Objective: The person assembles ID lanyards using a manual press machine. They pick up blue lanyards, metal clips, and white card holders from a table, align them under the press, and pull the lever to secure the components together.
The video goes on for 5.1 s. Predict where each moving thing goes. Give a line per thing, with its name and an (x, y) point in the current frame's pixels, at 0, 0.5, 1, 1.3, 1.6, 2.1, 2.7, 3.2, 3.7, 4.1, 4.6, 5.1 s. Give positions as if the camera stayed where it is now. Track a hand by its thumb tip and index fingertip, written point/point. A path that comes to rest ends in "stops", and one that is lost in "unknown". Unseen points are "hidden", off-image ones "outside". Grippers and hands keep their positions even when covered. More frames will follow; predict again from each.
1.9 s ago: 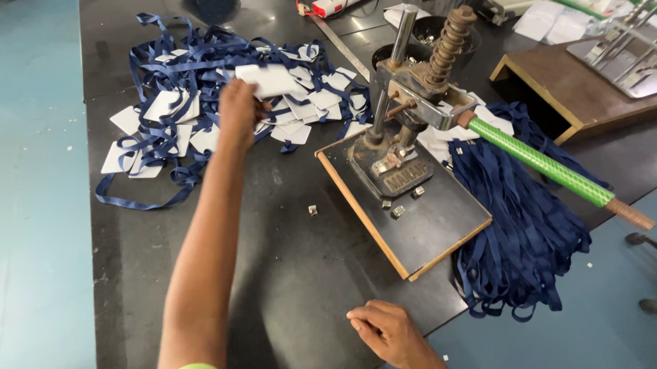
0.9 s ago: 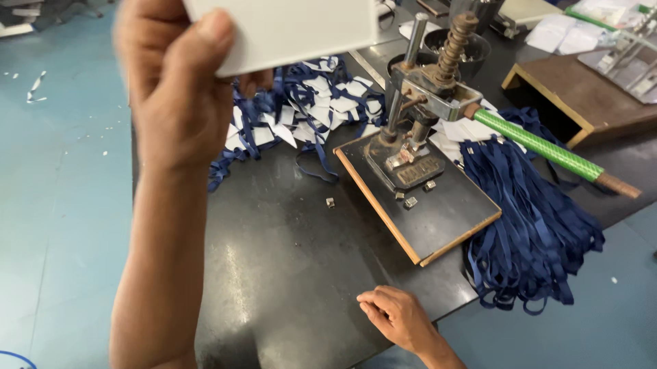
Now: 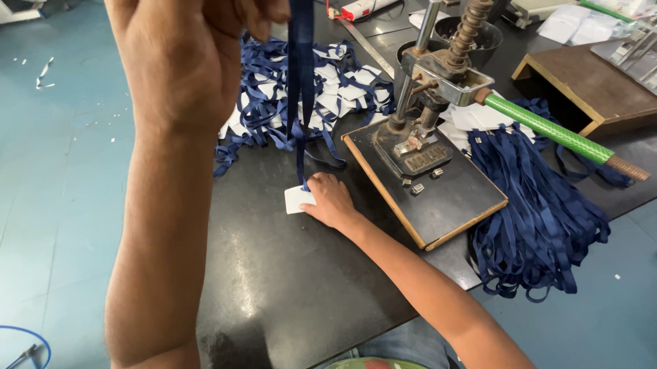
white card holder with blue lanyard: (301, 41) (202, 26) (205, 115) (206, 151) stops
white card holder with blue lanyard: (301, 199) (307, 212) (367, 252) (371, 254) (372, 254) (371, 258) (385, 255) (342, 221) (338, 222) (338, 225) (331, 220) (333, 222)
left hand: outside/(238, 35) (182, 29)/(188, 35) (246, 128)/(208, 114) (352, 243)/(348, 192) (341, 277)/(336, 273) (235, 322)/(232, 315) (145, 285)/(162, 264) (328, 232)/(342, 226) (323, 232)/(338, 229) (324, 235)/(339, 232) (316, 230)/(330, 225) (319, 233)/(333, 229)
right hand: (303, 207)/(310, 184) (320, 193)/(319, 180) (380, 155)/(382, 156) (371, 164)/(365, 164) (362, 250)/(365, 206) (364, 286)/(376, 240) (397, 247)/(396, 224) (368, 240)/(355, 227) (350, 264)/(344, 247) (345, 266)/(345, 264) (350, 300)/(350, 296) (346, 268)/(339, 253)

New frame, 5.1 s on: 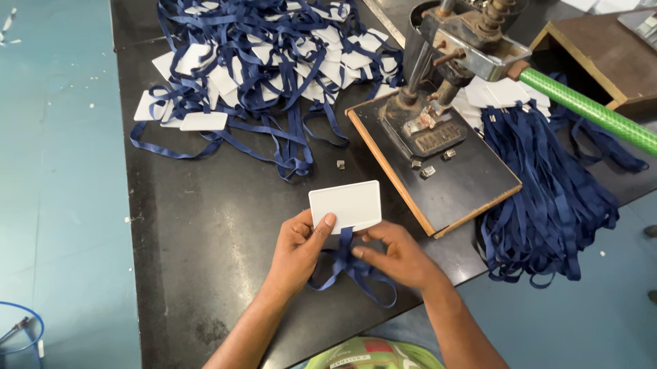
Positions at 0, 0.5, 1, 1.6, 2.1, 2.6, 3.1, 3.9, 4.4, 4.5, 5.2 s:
white card holder with blue lanyard: (345, 206) (346, 210) (345, 209) (336, 202) (357, 210) (378, 198) (382, 202) (364, 222) (353, 215) stops
left hand: (330, 218)/(344, 215) (334, 222)/(347, 215) (332, 221)/(344, 215) (324, 215)/(334, 208) (343, 225)/(358, 227) (362, 249)/(370, 255) (363, 250)/(371, 247) (348, 232)/(359, 233) (337, 224)/(350, 224) (339, 226)/(351, 225) (344, 227)/(355, 226)
right hand: (357, 255)/(349, 238) (353, 254)/(347, 252) (354, 266)/(344, 258) (345, 264)/(348, 266) (372, 205)/(374, 182) (394, 194)/(400, 177) (401, 202)/(409, 185) (387, 242)/(400, 203) outside/(396, 357) outside/(400, 357) (435, 354)/(414, 302)

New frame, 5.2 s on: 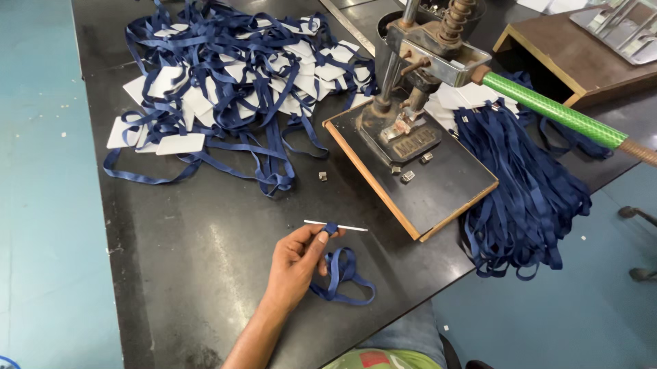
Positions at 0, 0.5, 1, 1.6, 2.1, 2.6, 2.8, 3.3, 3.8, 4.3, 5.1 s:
white card holder with blue lanyard: (336, 225) (334, 221) (346, 224) (367, 237) (368, 232) (333, 238) (335, 230) (217, 189) (348, 299) (367, 278) (356, 280)
small metal clip: (395, 170) (395, 170) (395, 170) (395, 170) (395, 170) (395, 170) (398, 166) (329, 230) (317, 250) stops
left hand: (326, 233)/(338, 231) (322, 233)/(333, 232) (334, 246)/(341, 248) (348, 263)/(350, 268) (349, 253)/(351, 258) (327, 238)/(333, 244) (325, 235)/(332, 238) (206, 197)/(214, 193) (327, 303)/(334, 303) (334, 294)/(346, 297) (326, 300)/(330, 293)
right hand: (425, 349)/(401, 300) (481, 326)/(480, 256) (481, 311)/(493, 244) (378, 239)/(369, 208) (374, 234)/(375, 203) (405, 173)/(407, 159) (400, 173)/(401, 168) (333, 236)/(326, 214) (364, 301)/(332, 244) (369, 265)/(358, 253) (376, 301)/(372, 294)

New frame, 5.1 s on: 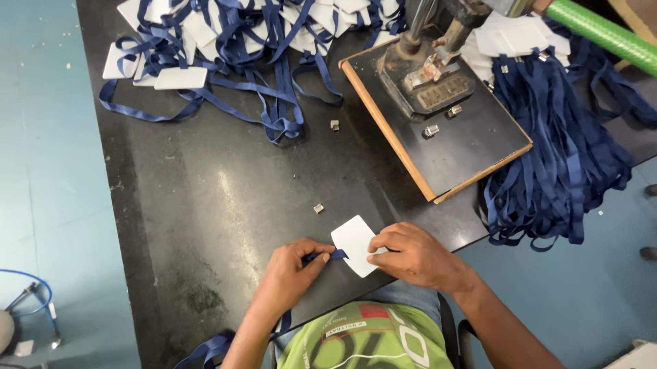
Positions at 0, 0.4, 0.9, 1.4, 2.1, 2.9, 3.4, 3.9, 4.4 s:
white card holder with blue lanyard: (356, 245) (347, 248) (343, 247) (343, 247) (342, 214) (335, 199) (334, 191) stops
left hand: (323, 261)/(328, 255) (323, 263)/(316, 232) (319, 264)/(315, 235) (322, 266)/(319, 240) (320, 235)/(316, 211) (314, 210)/(312, 206) (312, 212)/(313, 208) stops
right hand: (376, 268)/(372, 261) (335, 275)/(332, 256) (332, 271)/(331, 260) (331, 269)/(335, 267) (330, 222)/(334, 212) (322, 206)/(326, 195) (321, 206)/(325, 195) (321, 207)/(321, 195) (323, 210)/(321, 200)

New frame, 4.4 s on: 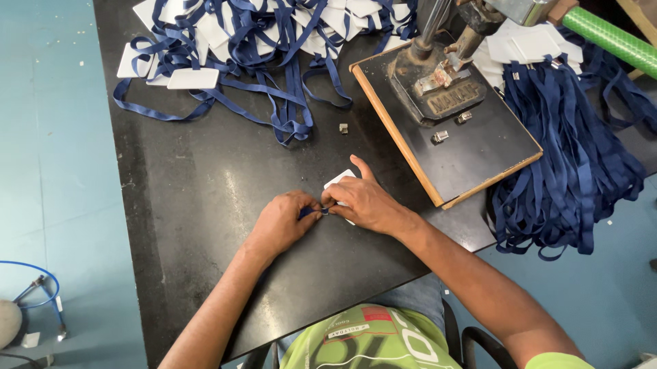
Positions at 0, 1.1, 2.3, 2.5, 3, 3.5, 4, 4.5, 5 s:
white card holder with blue lanyard: (342, 196) (346, 198) (351, 201) (354, 209) (365, 217) (374, 222) (379, 221) (349, 238) (364, 220)
small metal clip: (324, 210) (324, 212) (326, 211) (330, 216) (335, 230) (342, 238) (346, 228) (348, 225) (359, 222)
left hand: (317, 214)/(316, 208) (317, 223)/(314, 216) (319, 222)/(320, 209) (320, 222)/(317, 216) (330, 241)/(338, 232) (341, 241)/(350, 243) (344, 233)/(347, 231) (346, 220)/(345, 232) (356, 222)/(363, 232)
right hand: (331, 211)/(329, 202) (333, 218)/(332, 211) (343, 232)/(337, 180) (348, 239)/(347, 190) (364, 215)/(356, 194) (374, 212)/(359, 200) (377, 209)/(363, 202) (356, 234)/(355, 224) (379, 227)/(385, 179)

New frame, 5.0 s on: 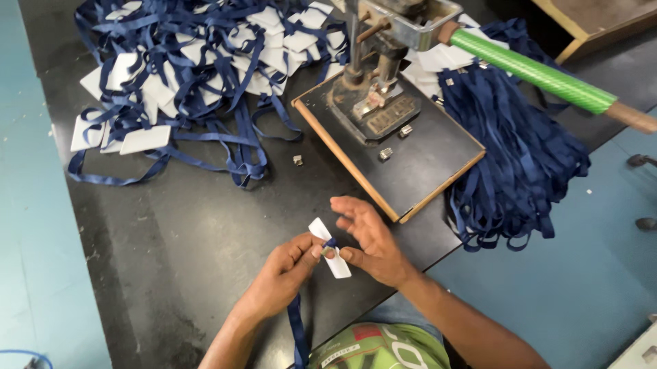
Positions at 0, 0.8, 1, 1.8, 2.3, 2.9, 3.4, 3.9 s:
white card holder with blue lanyard: (330, 248) (412, 130) (412, 107) (411, 89) (410, 94) (412, 95) (394, 121) (426, 148)
small metal clip: (327, 250) (389, 149) (378, 120) hidden hidden hidden (375, 101) (402, 193)
press lever with green handle: (532, 70) (532, 70) (532, 70) (532, 70) (486, 111) (468, 118) (549, 60) (549, 60)
left hand: (322, 251)/(332, 259) (376, 155)/(386, 158) (374, 121)/(375, 131) (376, 91)/(374, 101) (375, 94)/(373, 99) (374, 98)/(365, 104) (362, 112)/(372, 110) (375, 243)/(383, 226)
right hand: (343, 252)/(342, 204) (424, 127)/(423, 103) (421, 103)/(424, 86) outside/(633, 36) (562, 182)/(538, 183) (531, 198)/(511, 199) (440, 178)/(440, 141) (444, 169)/(443, 144)

